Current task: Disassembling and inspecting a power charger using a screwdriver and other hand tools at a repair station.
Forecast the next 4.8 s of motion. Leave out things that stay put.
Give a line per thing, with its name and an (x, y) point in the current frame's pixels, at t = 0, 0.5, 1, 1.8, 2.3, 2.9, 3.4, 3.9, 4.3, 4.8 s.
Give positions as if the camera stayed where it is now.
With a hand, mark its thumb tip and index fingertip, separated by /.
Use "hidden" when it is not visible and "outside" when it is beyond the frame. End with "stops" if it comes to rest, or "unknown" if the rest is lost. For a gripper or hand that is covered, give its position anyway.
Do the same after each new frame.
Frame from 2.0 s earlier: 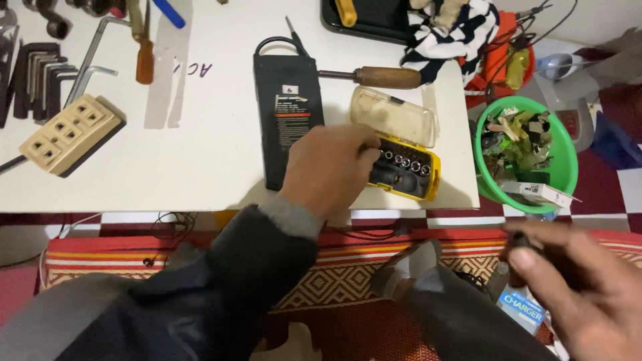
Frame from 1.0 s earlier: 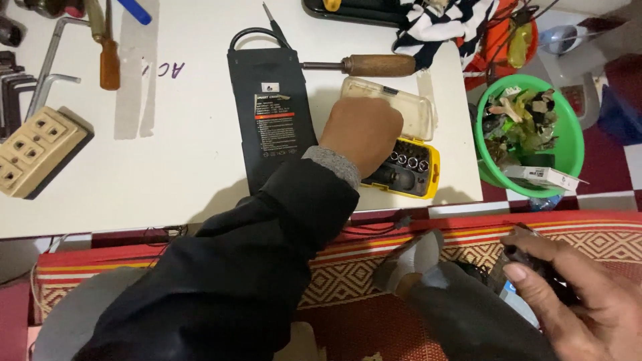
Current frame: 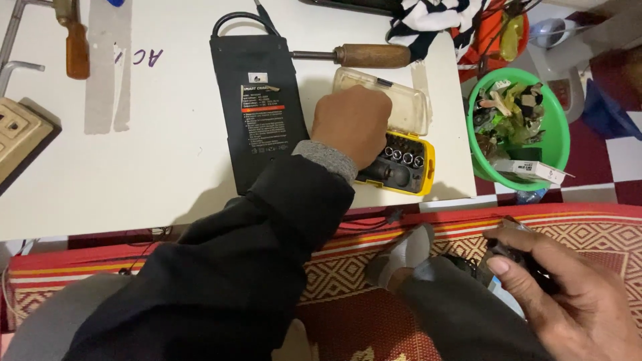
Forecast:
yellow bit and socket case with clear lid: (391, 138) (391, 138) (391, 138) (391, 138) (391, 138) (391, 138) (395, 142) (398, 152) (416, 168) (433, 183)
yellow and black bit driver handle: (526, 264) (521, 262) (518, 264) (513, 263) (513, 262) (516, 261) (449, 224) (459, 215) (483, 223) (517, 225)
left hand: (372, 122)/(370, 122) (375, 123)/(381, 122) (380, 137)/(392, 142) (381, 138)/(384, 140) (383, 141)/(386, 138) (385, 140)/(398, 129) (369, 106)/(347, 85) (359, 130)/(348, 114) (389, 139)/(374, 129) (394, 149)/(409, 124)
right hand: (493, 273)/(497, 240) (489, 269)/(490, 239) (486, 275)/(488, 241) (483, 274)/(485, 239) (481, 274)/(483, 241) (486, 269)/(490, 238) (428, 185)/(423, 188) (439, 184)/(445, 193) (464, 191)/(469, 199) (495, 199)/(500, 201)

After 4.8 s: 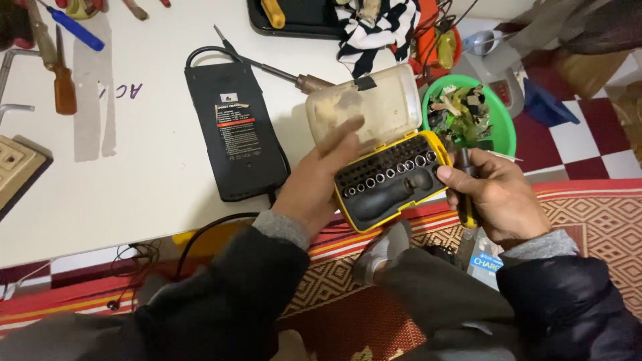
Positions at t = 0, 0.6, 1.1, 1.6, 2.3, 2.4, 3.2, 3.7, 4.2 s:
yellow bit and socket case with clear lid: (379, 152) (367, 146) (366, 146) (366, 145) (364, 147) (364, 147) (364, 148) (370, 155) (380, 167)
yellow and black bit driver handle: (466, 191) (466, 183) (465, 183) (465, 183) (465, 185) (465, 186) (463, 189) (471, 155) (438, 160)
left hand: (351, 138)/(363, 119) (344, 170)/(346, 115) (341, 169)/(344, 114) (342, 169)/(346, 114) (334, 151)/(349, 120) (335, 152)/(349, 120) (335, 157)/(348, 122) (349, 164)/(359, 126) (363, 177)/(373, 135)
right hand: (446, 172)/(450, 173) (445, 166)/(449, 162) (444, 169)/(447, 160) (445, 169)/(448, 162) (445, 170)/(452, 169) (444, 171)/(452, 170) (443, 172)/(452, 171) (436, 154)/(437, 142) (426, 166)/(424, 160)

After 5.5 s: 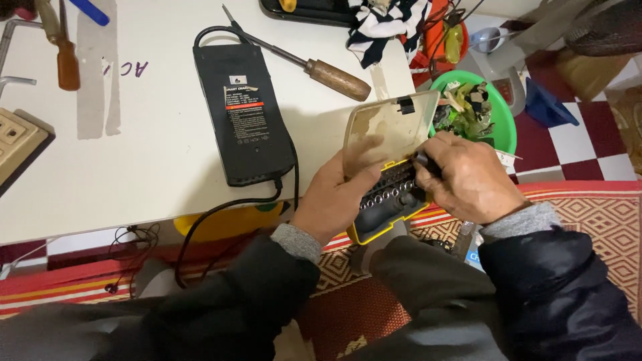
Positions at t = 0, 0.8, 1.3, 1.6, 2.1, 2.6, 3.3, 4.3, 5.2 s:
yellow bit and socket case with clear lid: (387, 168) (361, 140) (354, 130) stops
yellow and black bit driver handle: (429, 164) (476, 165) (471, 164) (462, 167) (446, 183) (434, 185) (477, 182) (471, 192) (466, 193)
small dark screwdriver bit: hidden (424, 157) (421, 158) (416, 164) (410, 147) (405, 139) (361, 115) (345, 106) (327, 102)
left hand: (381, 166)/(382, 140) (347, 137)/(348, 132) (356, 146)/(315, 103) (416, 177)/(422, 154) (401, 163)/(410, 147) (396, 153)/(405, 142) (365, 133)/(362, 114) (348, 121)/(347, 104) (333, 115)/(326, 88)
right hand: (419, 169)/(421, 163) (443, 165)/(438, 159) (439, 166)/(436, 161) (434, 171)/(429, 166) (438, 176)/(433, 149) (419, 180)/(415, 154) (475, 156)/(474, 141) (465, 170)/(461, 155) (460, 173)/(455, 155)

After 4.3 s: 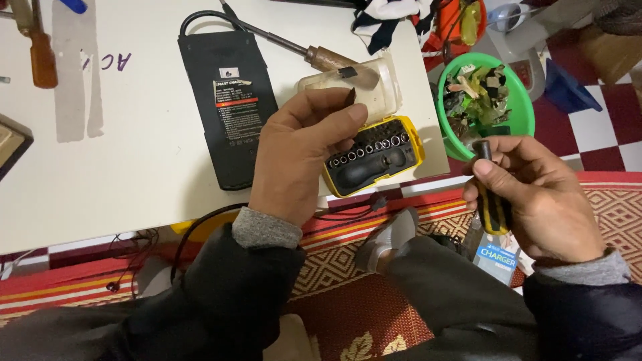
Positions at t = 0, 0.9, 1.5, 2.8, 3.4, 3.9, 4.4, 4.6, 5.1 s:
small dark screwdriver bit: (350, 97) (330, 93) (329, 92) hidden hidden hidden hidden hidden hidden
left hand: (354, 115)/(353, 95) (337, 108)/(330, 78) (334, 109)/(328, 79) (384, 112)/(382, 109) (380, 111)/(380, 107) (379, 113)/(379, 109) (378, 112)/(370, 113) stops
right hand: (484, 167)/(481, 150) (478, 169)/(473, 150) (472, 169)/(467, 152) (477, 175)/(471, 154) (478, 180)/(473, 160) (476, 187)/(470, 164) (475, 188)/(467, 164) stops

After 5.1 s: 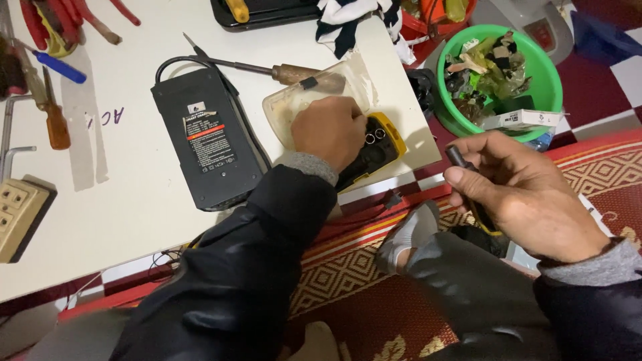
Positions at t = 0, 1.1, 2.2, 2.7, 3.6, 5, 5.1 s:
yellow and black bit driver handle: (473, 193) (345, 156) hidden hidden hidden (254, 210) (254, 210)
blue-handled screwdriver: (48, 62) (48, 62) (48, 62) (9, 52) (30, 82) (130, 180) (159, 166)
left hand: (357, 117)/(352, 120) (287, 149)/(275, 137) outside outside outside (103, 192)/(128, 163) (144, 201)/(149, 169)
right hand: (456, 179)/(448, 157) (362, 136)/(359, 117) (73, 132)/(84, 93) (9, 87)/(11, 56) (17, 110)/(39, 90) (203, 169)/(195, 180) (222, 164)/(217, 165)

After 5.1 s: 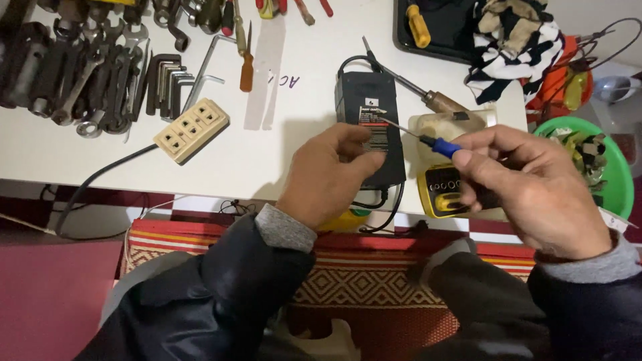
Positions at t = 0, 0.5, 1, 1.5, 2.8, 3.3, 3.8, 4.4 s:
blue-handled screwdriver: (435, 144) (431, 163) (423, 165) (425, 154) (413, 129) (406, 133) stops
long wooden-handled screwdriver: (427, 97) (427, 97) (427, 97) (427, 97) (427, 97) (427, 97) (430, 98) (447, 77)
left hand: (374, 162)/(369, 138) (358, 181)/(341, 166) (358, 181)/(343, 168) (359, 181)/(346, 166) (363, 191)/(361, 159) (377, 191)/(370, 147) (389, 198)/(399, 155) (407, 198)/(399, 144)
right hand: (461, 160)/(450, 159) (438, 176)/(437, 166) (433, 176)/(432, 164) (414, 155)/(429, 150) (411, 147)/(419, 134) (420, 135)/(423, 128) (439, 104)/(447, 95) (457, 98)/(461, 83)

